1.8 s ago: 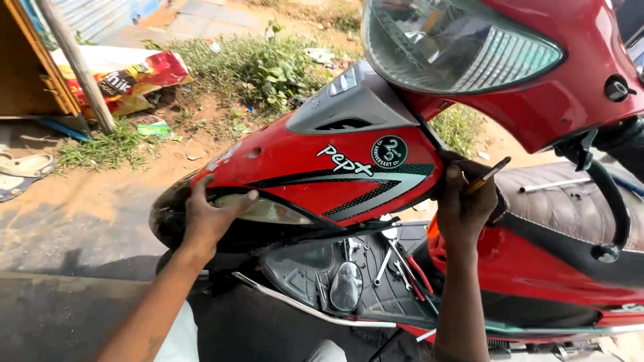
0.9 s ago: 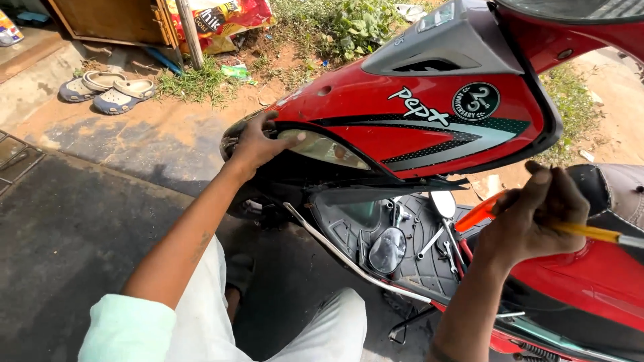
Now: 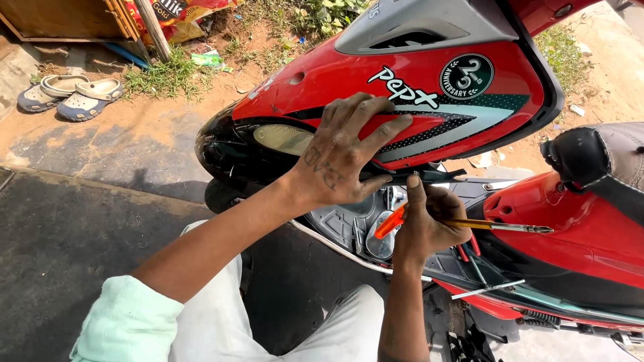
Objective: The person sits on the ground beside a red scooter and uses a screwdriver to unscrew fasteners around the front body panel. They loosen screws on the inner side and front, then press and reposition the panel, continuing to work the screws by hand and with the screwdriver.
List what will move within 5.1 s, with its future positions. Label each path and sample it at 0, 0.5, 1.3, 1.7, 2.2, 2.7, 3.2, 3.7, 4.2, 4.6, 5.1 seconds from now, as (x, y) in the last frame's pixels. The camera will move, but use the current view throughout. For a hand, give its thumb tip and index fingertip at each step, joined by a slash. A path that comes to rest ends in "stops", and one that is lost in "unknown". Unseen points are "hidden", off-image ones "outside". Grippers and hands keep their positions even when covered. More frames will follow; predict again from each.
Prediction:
orange T-handle screwdriver: (453, 223) (447, 212) (427, 201) (439, 198) (426, 196) (434, 196) (444, 222) (429, 214) (423, 214) (419, 210) (410, 211)
red scooter front body panel: (374, 85) (376, 89) (388, 87) (388, 88) (400, 93) (374, 84) (377, 83) stops
left hand: (391, 184)/(407, 119) (400, 169)/(416, 136) (402, 184)/(418, 128) (396, 160)/(422, 110) (414, 177)/(441, 82) (420, 176)/(398, 104) (418, 164)/(402, 123) (411, 162)/(413, 131) stops
right hand: (415, 178)/(424, 193) (412, 172)/(422, 184) (409, 169)/(407, 172) (410, 173)/(406, 172) (400, 173)/(398, 171) (404, 176)/(400, 172) (421, 189)/(428, 181) (409, 178)/(413, 172) (407, 175)/(413, 171) (407, 169)/(413, 165) (410, 165)/(416, 166)

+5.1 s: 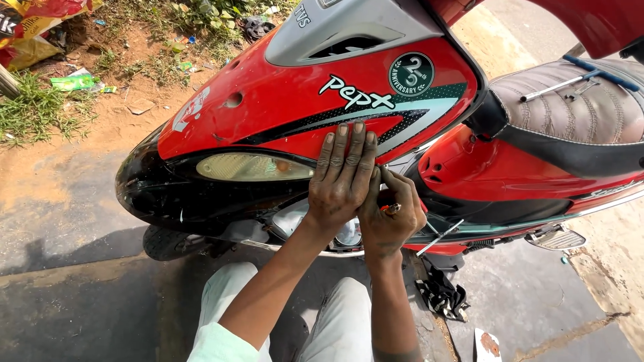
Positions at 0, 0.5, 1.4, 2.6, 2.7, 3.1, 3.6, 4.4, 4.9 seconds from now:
orange T-handle screwdriver: (389, 210) (399, 203) (374, 320) (470, 279) (465, 282) (428, 289) (403, 277) stops
left hand: (373, 162)/(371, 134) (374, 160)/(374, 135) (383, 160)/(372, 134) (381, 158)/(369, 154) (381, 157)/(369, 156) stops
right hand: (377, 168)/(382, 168) (379, 169)/(387, 175) (386, 287)/(369, 291) (444, 270)/(483, 251) (447, 274)/(477, 252) (411, 296)/(436, 266) (387, 289)/(405, 268) (387, 298)/(383, 270) (380, 266)/(394, 253)

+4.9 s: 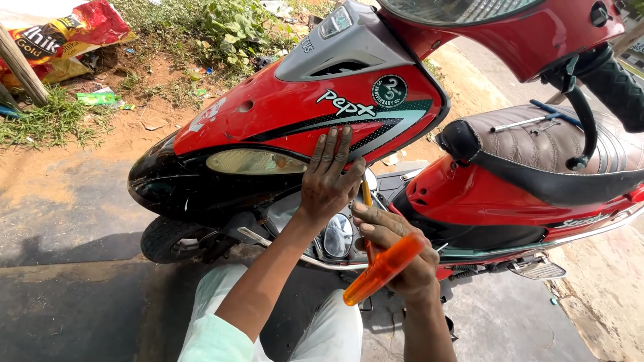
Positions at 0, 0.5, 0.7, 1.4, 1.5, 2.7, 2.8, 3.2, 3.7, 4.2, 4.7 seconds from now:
orange T-handle screwdriver: (374, 246) (385, 233) (390, 242) (387, 232) (379, 228) (379, 245) (359, 240) (390, 235) (399, 225) (409, 215) (398, 202)
left hand: (363, 165)/(358, 162) (362, 164)/(358, 161) (364, 164)/(359, 160) (366, 165)/(362, 157) (367, 167)/(363, 157) (396, 284)/(361, 251) (384, 287)/(362, 249) (411, 278)/(393, 230) (387, 276)/(402, 266) (387, 275)/(382, 221) (386, 272)/(390, 253)
right hand: (356, 239)/(367, 221) (366, 240)/(384, 215) (362, 232)/(390, 220) (362, 231)/(386, 209) (362, 233)/(372, 204) (357, 249)/(363, 209) (350, 244)/(358, 211) (362, 217)/(377, 193) (372, 227)/(379, 215) (371, 220)/(374, 192) (374, 223)/(378, 203)

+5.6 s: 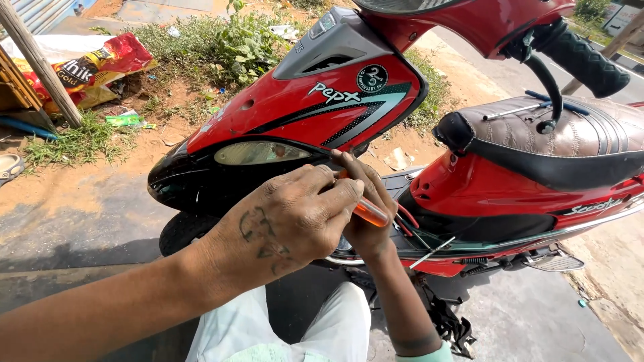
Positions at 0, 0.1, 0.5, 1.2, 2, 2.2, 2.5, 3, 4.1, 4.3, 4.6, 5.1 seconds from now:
orange T-handle screwdriver: (362, 204) (362, 207) (327, 197) (328, 206) (355, 210) (339, 227) (352, 217) (362, 214) (369, 191) (347, 209) (332, 222) (345, 228)
left hand: (331, 216)/(343, 192) (329, 221)/(345, 193) (329, 225)/(307, 191) (352, 252)/(314, 220) (332, 209)/(339, 190) (346, 201)/(354, 181) (351, 201)/(362, 184) (351, 176)/(357, 165) (357, 183)/(354, 157) (358, 175)/(357, 150) (355, 171)/(359, 147) (352, 158)/(354, 145)
right hand: (328, 190)/(342, 155) (322, 191)/(347, 154) (311, 193)/(333, 166) (315, 199)/(334, 169) (347, 214)/(362, 192) (347, 221)/(351, 200) (358, 272)/(334, 240) (364, 279)/(361, 235) (337, 252)/(324, 240) (316, 219)/(301, 196) (287, 227)/(273, 206) (304, 252)/(297, 227)

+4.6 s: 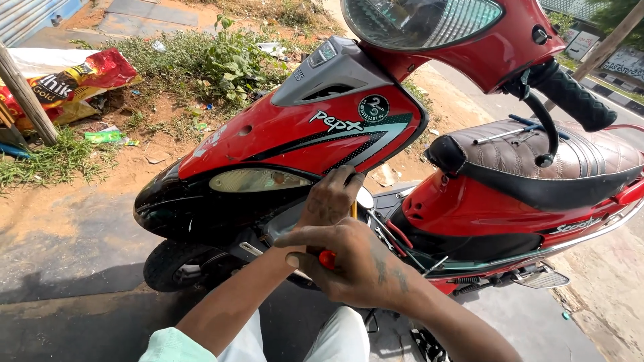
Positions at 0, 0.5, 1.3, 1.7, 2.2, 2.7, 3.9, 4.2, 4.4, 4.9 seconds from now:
orange T-handle screwdriver: (335, 249) (349, 257) (343, 244) (357, 229) (358, 238) (442, 204) (437, 175) (450, 179) (443, 181) (427, 95)
left hand: (353, 194)/(357, 171) (352, 182)/(353, 169) (355, 180)/(353, 167) (361, 179)/(355, 165) (354, 182)/(355, 166) (353, 180)/(353, 166) (285, 134)/(251, 114) (391, 159)/(386, 95) (406, 159)/(413, 97) (377, 116)/(364, 46)
right hand: (295, 260)/(279, 238) (316, 289)/(305, 259) (337, 306)/(307, 259) (360, 284)/(348, 240) (347, 267)/(358, 239) (449, 158)/(462, 154) (398, 128)/(420, 108) (421, 110)/(420, 111) (426, 109)/(418, 116) (399, 85)/(412, 98)

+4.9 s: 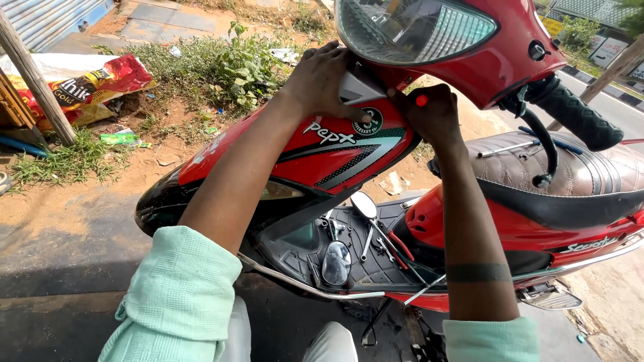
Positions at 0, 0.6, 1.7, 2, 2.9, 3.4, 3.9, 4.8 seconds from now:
orange T-handle screwdriver: (422, 104) (438, 162) (408, 126) (413, 126) (407, 172) (399, 165) (404, 186) (400, 177)
red scooter front body panel: (309, 136) (305, 137) (299, 133) (301, 134) (303, 135) (300, 135) (301, 135) (294, 133)
left hand: (369, 124)/(358, 53) (376, 80)/(376, 44) (369, 80)/(364, 41) (374, 80)/(371, 38) (375, 81)/(369, 45) (374, 80)/(371, 56) unknown
right hand: (392, 93)/(407, 106) (457, 121)/(472, 109) (370, 119)/(387, 104) (383, 109)/(392, 99) (369, 155)/(402, 112) (359, 150)/(412, 112) (376, 128)/(410, 118) (380, 122)/(408, 115)

